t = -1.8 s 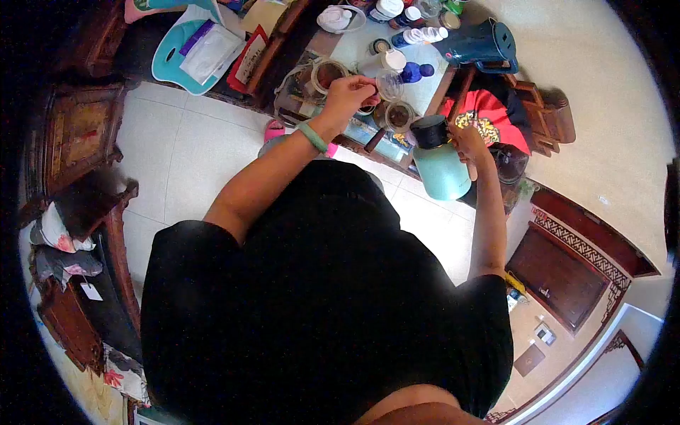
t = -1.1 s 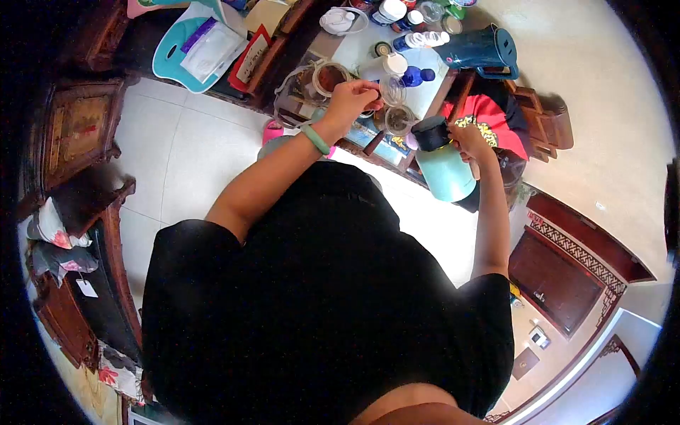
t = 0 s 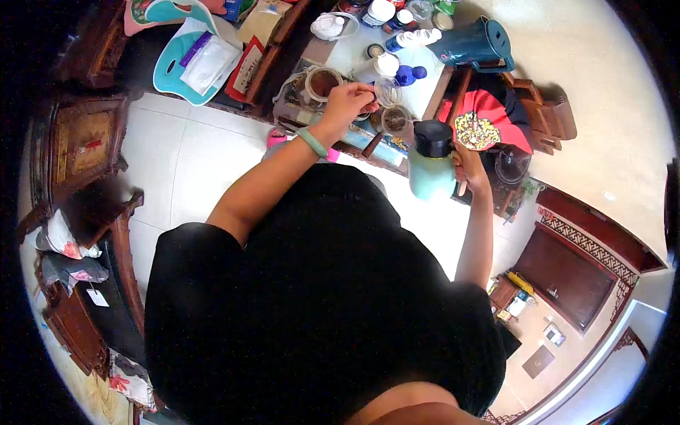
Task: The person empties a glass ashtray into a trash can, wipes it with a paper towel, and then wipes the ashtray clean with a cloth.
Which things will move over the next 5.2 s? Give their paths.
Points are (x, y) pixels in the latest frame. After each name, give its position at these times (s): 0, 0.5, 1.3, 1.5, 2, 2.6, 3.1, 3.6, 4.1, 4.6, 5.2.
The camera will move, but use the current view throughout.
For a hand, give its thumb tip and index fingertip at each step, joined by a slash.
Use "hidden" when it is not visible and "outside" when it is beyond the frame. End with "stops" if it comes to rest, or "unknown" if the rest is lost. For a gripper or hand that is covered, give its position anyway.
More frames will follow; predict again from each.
mint green thermos jug with black top: (432, 163) (431, 165) (420, 234) (412, 257) (373, 297) (358, 284) (388, 251) (413, 208) (416, 180) (418, 164) (420, 163)
clear glass teapot lid: (387, 93) (389, 94) (406, 104) (413, 114) (391, 125) (391, 125) (395, 107) (363, 110) (364, 140) (362, 135) (358, 129)
left hand: (372, 95)/(376, 92) (375, 96)/(378, 94) (390, 101)/(394, 102) (395, 109)/(399, 110) (379, 118)/(382, 116) (374, 120)/(377, 118) (373, 100)/(381, 101) (344, 106)/(350, 110) (350, 136)/(355, 139) (346, 131)/(351, 134) (343, 126)/(348, 128)
right hand: (457, 140)/(458, 161) (469, 166)/(462, 188) (437, 281)/(423, 278) (422, 300)/(410, 299) (374, 326)/(362, 324) (363, 314)/(349, 315) (403, 289)/(386, 295) (446, 246)/(431, 249) (454, 195)/(443, 201) (448, 150)/(441, 166) (441, 140)/(438, 158)

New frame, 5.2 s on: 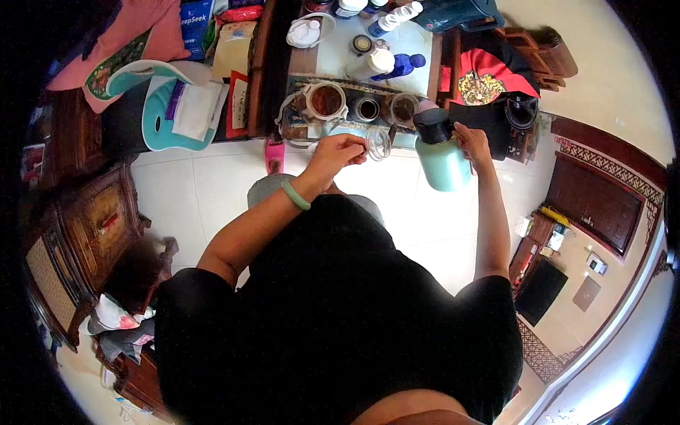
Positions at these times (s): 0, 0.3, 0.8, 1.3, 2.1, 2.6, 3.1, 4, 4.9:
mint green thermos jug with black top: (441, 152) (442, 152) (447, 151) (453, 147) (447, 152) (468, 158) (469, 63) (448, 53) (443, 52)
clear glass teapot lid: (377, 143) (378, 144) (378, 144) (377, 143) (384, 144) (394, 145) (401, 140) (416, 141) (422, 141)
left hand: (361, 146)/(367, 144) (361, 147)/(367, 145) (361, 149)/(367, 146) (362, 147)/(367, 145) (368, 147)/(372, 145) (379, 145)/(381, 144) (387, 144)/(388, 143) (403, 145)/(401, 141) (421, 150)/(422, 132)
right hand: (455, 124)/(457, 142) (454, 120)/(458, 138) (454, 115)/(461, 134) (453, 108)/(462, 128) (463, 123)/(468, 143) (514, 162)/(499, 180) (497, 75)/(490, 80) (476, 72)/(468, 75) (414, 152)/(420, 142)

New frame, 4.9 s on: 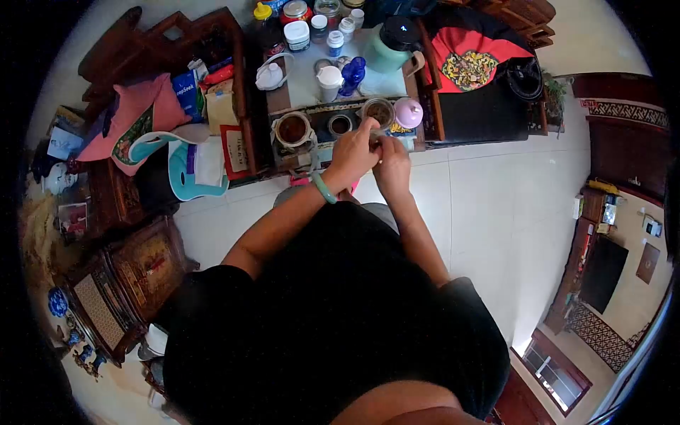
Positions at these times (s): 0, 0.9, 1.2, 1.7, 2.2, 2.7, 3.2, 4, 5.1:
clear glass teapot lid: (377, 137) (377, 113) stops
left hand: (380, 147)/(374, 129) (316, 163)/(320, 159) (317, 163)/(321, 160) (317, 164)/(321, 162) (313, 166)/(317, 162) (315, 164)/(320, 162) (315, 164)/(319, 162) (296, 154)/(270, 115) (293, 152)/(296, 108)
right hand: (379, 151)/(380, 139) (379, 120)/(384, 114) (377, 123)/(385, 117) (381, 122)/(387, 117) (378, 124)/(386, 119) (378, 124)/(385, 119) (383, 117)/(397, 113) (368, 170)/(371, 175) (294, 150)/(315, 137)

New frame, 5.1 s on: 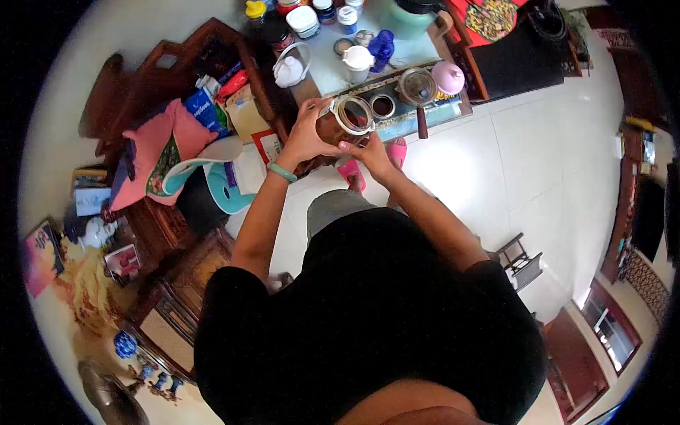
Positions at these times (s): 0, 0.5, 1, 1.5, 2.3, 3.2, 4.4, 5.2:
large clear tea bottle with strap: (344, 121) (352, 125) (354, 128) (355, 128) (326, 127) stops
left hand: (340, 147)/(331, 101) (354, 145)/(347, 100) (359, 146)/(346, 102) (363, 144)/(346, 102) (337, 146)/(320, 106) (311, 178)/(292, 152) (315, 170)/(299, 145) (316, 168)/(303, 144)
right hand: (341, 145)/(357, 124) (357, 140)/(361, 135) (366, 135)/(357, 132) (367, 134)/(358, 134) (349, 152)/(356, 123) (425, 89)/(417, 113) (421, 97)/(419, 126) (414, 99)/(423, 119)

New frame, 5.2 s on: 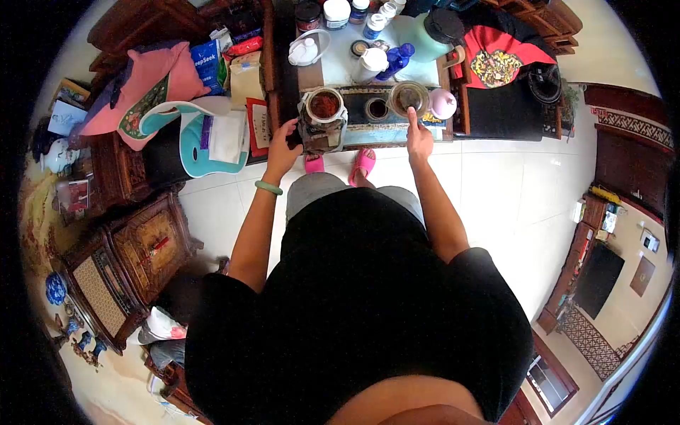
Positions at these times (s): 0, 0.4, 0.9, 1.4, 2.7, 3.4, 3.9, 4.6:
clear glass teapot lid: (408, 98) (406, 96) (412, 98) (433, 95) (422, 93) (403, 97) stops
glass teapot with wooden side handle: (408, 100) (406, 98) (411, 100) (425, 99) (419, 97) (403, 99) stops
right hand: (411, 110)/(410, 132) (409, 109)/(409, 128) (423, 107)/(414, 131) (447, 104)/(433, 130) (435, 102)/(429, 126) (404, 109)/(410, 127) (402, 108)/(412, 125) (401, 109)/(413, 122)

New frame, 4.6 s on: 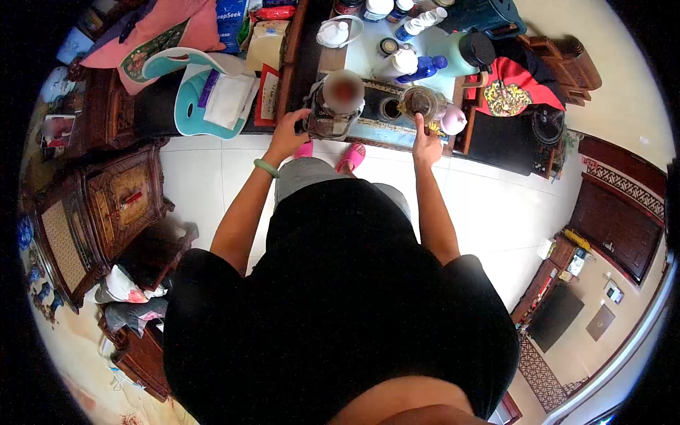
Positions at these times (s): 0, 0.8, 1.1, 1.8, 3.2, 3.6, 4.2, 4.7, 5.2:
small steel flask: (390, 108) (390, 108) (390, 108) (390, 108) (390, 108) (391, 111) (560, 248) hidden hidden
left hand: (305, 133)/(309, 110) (316, 137)/(321, 116) (314, 135)/(317, 110) (313, 137)/(317, 114) (391, 140)/(384, 103) (396, 124)/(390, 99) (530, 280)/(590, 202) unknown
right hand: (418, 115)/(422, 131) (416, 116)/(421, 134) (415, 117)/(422, 133) (428, 118)/(416, 137) (425, 133)/(417, 146) (421, 199)/(416, 202) (453, 166)/(454, 162) (461, 152)/(460, 145) (453, 159)/(452, 150)

